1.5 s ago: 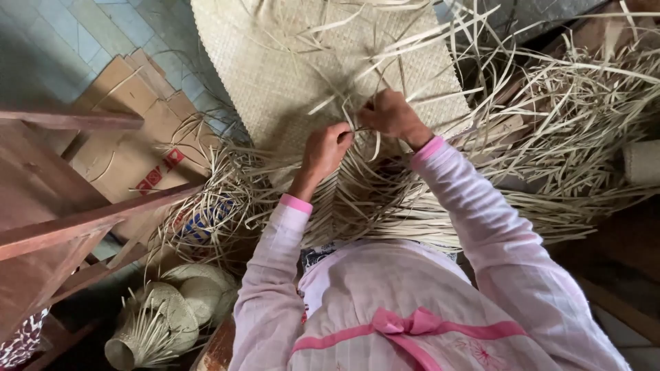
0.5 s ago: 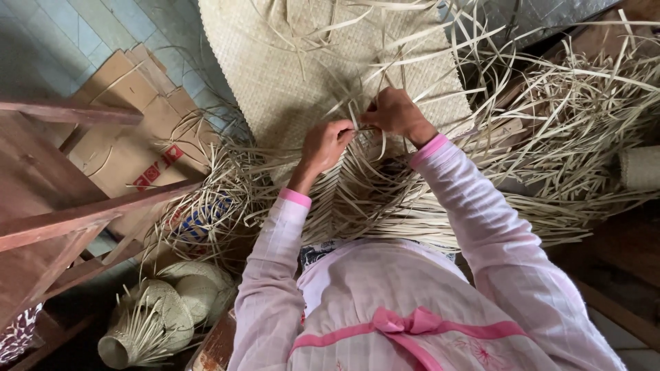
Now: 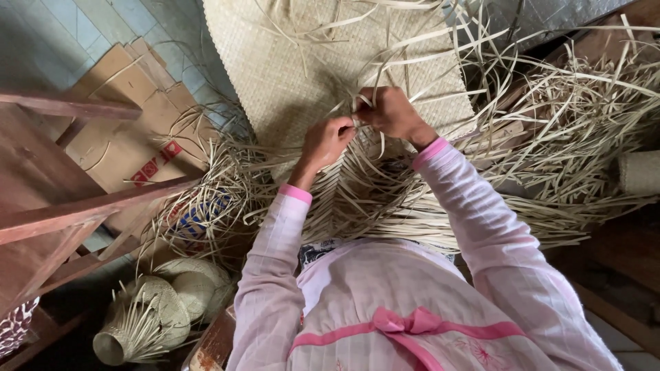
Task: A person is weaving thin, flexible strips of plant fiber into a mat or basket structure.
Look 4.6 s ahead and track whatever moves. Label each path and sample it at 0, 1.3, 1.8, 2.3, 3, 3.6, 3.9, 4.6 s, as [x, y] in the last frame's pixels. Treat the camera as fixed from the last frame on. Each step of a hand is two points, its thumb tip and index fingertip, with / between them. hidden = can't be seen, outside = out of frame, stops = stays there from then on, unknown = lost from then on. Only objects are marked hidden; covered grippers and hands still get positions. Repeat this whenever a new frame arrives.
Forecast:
bunch of long pale fiber strips: [384, 68] [397, 78] [399, 70] [396, 79] [392, 98] [394, 99] [390, 77] [389, 69]
left hand: [353, 133]/[352, 128] [356, 127]/[355, 128] [353, 132]/[346, 137] [354, 130]/[350, 132] [355, 130]/[359, 128] [354, 131]/[353, 132] [362, 138]/[360, 140] [358, 133]/[350, 139]
right hand: [354, 113]/[357, 112] [358, 131]/[357, 123] [395, 96]/[398, 89] [373, 115]/[378, 126] [361, 141]/[365, 149] [363, 146]/[364, 144] [364, 111]/[364, 123] [355, 117]/[364, 118]

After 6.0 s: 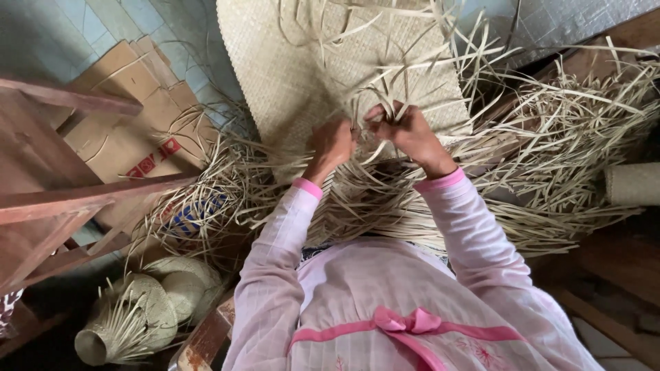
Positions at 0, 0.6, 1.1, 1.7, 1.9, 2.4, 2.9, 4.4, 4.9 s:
bunch of long pale fiber strips: [392, 82] [392, 94] [397, 95] [397, 92] [394, 86] [401, 71] [378, 70] [388, 93] [391, 76]
left hand: [355, 138]/[352, 138] [360, 132]/[351, 136] [362, 132]/[360, 133] [361, 132]/[356, 138] [377, 136]/[369, 140] [361, 135]/[354, 138] [364, 135]/[356, 137] [365, 129]/[352, 136] [369, 135]/[361, 139]
right hand: [366, 129]/[363, 114] [375, 138]/[389, 154] [367, 145]/[373, 152] [366, 136]/[366, 150] [361, 123]/[364, 139] [376, 111]/[377, 110] [360, 122]/[380, 123] [379, 139]/[397, 145] [361, 124]/[368, 135]

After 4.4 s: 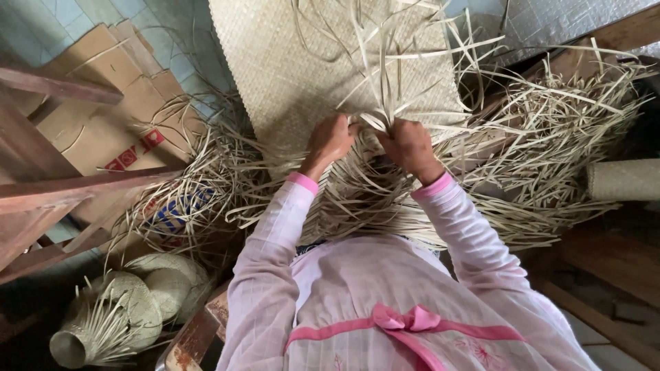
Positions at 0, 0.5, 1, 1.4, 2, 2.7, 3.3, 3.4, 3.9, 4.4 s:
bunch of long pale fiber strips: [386, 91] [390, 74] [407, 75] [396, 85] [397, 84] [398, 85] [400, 86] [400, 84] [390, 70] [354, 76]
left hand: [362, 126]/[348, 133] [366, 132]/[357, 136] [361, 132]/[352, 139] [362, 134]/[352, 142] [362, 133]/[360, 129] [361, 134]/[357, 135] [360, 133]/[357, 133] [360, 134]/[358, 134] [364, 134]/[363, 131] [362, 136]/[352, 141]
right hand: [375, 137]/[392, 144] [358, 121]/[365, 132] [402, 117]/[416, 121] [399, 126]/[406, 123] [389, 130]/[411, 129] [394, 126]/[414, 129] [393, 130]/[409, 135] [392, 131]/[407, 124] [382, 122]/[403, 122] [369, 114]/[376, 109]

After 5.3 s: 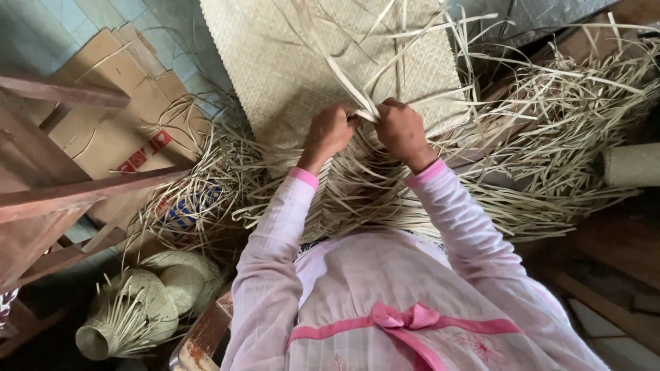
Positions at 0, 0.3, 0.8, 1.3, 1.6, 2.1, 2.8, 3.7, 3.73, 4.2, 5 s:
bunch of long pale fiber strips: [349, 85] [348, 84] [356, 81] [361, 80] [363, 74] [349, 79] [332, 95] [329, 101] [330, 101] [333, 93] [354, 89]
left hand: [359, 121]/[356, 120] [357, 120]/[356, 114] [358, 120]/[354, 115] [357, 108]/[351, 107] [361, 107]/[353, 104] [354, 108]/[351, 105] [359, 111]/[359, 105] [353, 116]/[355, 111] stops
right hand: [378, 122]/[379, 116] [366, 122]/[374, 115] [363, 121]/[375, 117] [365, 120]/[378, 112] [366, 119]/[377, 102] [366, 118]/[376, 114] [371, 130]/[372, 122] [373, 128]/[371, 123] [372, 128]/[371, 123] [372, 128]/[373, 122] [367, 126]/[371, 116]

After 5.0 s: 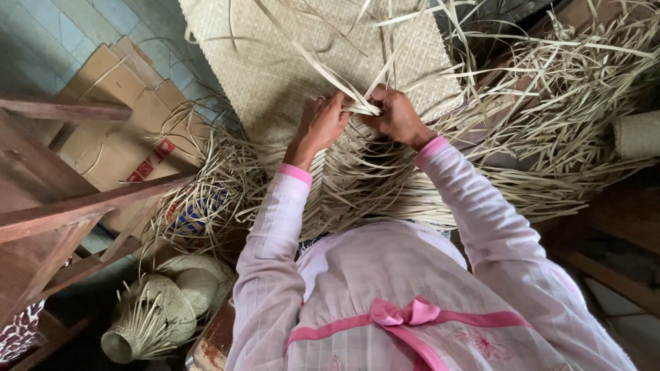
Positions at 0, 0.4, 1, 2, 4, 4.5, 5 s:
woven straw mat with loose fiber ends: [324, 85] [323, 86] [321, 87] [321, 82] [320, 83] [321, 79] [328, 62]
bunch of long pale fiber strips: [338, 82] [342, 84] [344, 84] [384, 82] hidden hidden hidden
left hand: [344, 115]/[347, 104] [343, 112]/[339, 101] [348, 115]/[340, 114] [342, 109]/[343, 114] [326, 114]/[331, 107] [354, 95]/[348, 91] [331, 95]/[337, 61]
right hand: [355, 120]/[357, 109] [359, 133]/[365, 126] [356, 135]/[364, 125] [400, 117]/[453, 87] unknown

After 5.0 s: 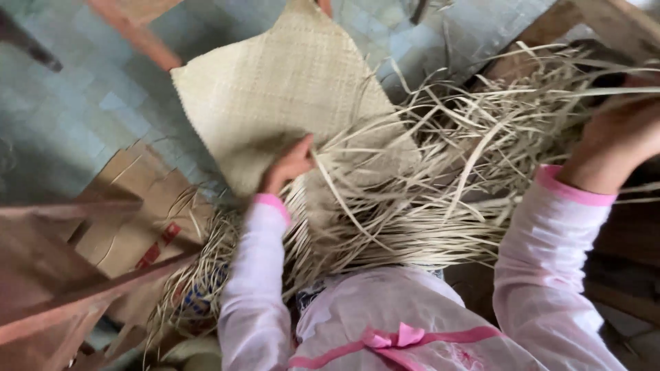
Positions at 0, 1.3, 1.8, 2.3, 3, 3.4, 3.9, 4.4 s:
bunch of long pale fiber strips: hidden [452, 95] [369, 87] [306, 107] [306, 107] [309, 102] [293, 95] [288, 96]

